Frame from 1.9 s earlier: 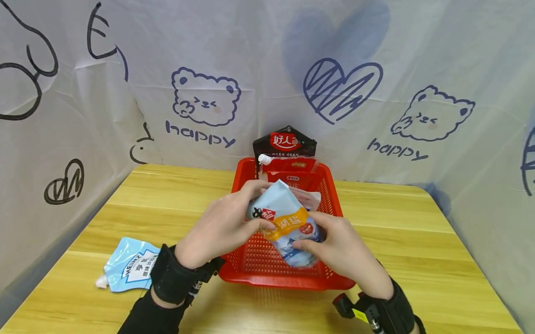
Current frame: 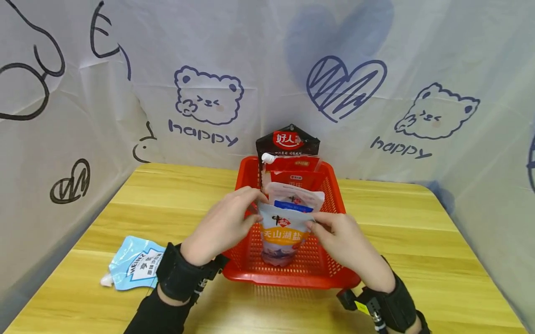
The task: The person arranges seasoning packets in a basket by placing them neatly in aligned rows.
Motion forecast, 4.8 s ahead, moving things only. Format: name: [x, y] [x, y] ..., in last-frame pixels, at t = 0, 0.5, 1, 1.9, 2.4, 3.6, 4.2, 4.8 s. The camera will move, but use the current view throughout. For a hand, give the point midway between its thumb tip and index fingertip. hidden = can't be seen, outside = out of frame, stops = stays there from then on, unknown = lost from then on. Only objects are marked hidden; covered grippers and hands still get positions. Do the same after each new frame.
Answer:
light blue salt bag with orange band: [283, 236] [276, 229] [283, 229] [291, 251] stops
blue Heinz salad dressing pouch: [145, 265] [145, 265] [145, 265] [153, 266] [156, 265] [213, 196] [277, 221] [284, 224]
left hand: [263, 208] [250, 202] [240, 197] [168, 247] [174, 257] [216, 190] [276, 214] [269, 201]
right hand: [298, 218] [288, 210] [293, 210] [316, 210] [319, 209] [321, 203] [301, 210] [304, 215]

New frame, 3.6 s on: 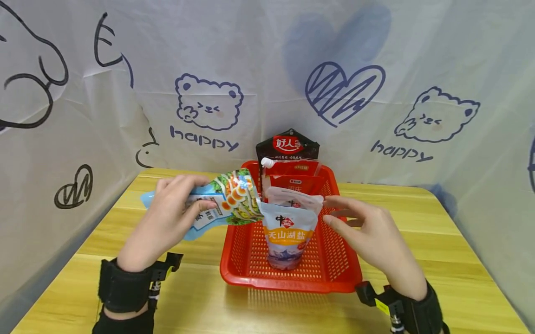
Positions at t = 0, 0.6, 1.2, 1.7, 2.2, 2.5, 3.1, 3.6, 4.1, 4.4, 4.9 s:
blue Heinz salad dressing pouch: [209, 204] [270, 228] [276, 230] [281, 208] [278, 209] [274, 211] [283, 235] [289, 246] [285, 236] [280, 241] [283, 249]
left hand: [215, 196] [274, 219] [268, 206] [246, 183] [259, 200] [256, 201] [270, 221] [279, 225] [270, 207] [271, 212] [272, 222]
right hand: [319, 207] [299, 214] [302, 219] [313, 206] [310, 208] [308, 208] [299, 218] [298, 226] [302, 217] stops

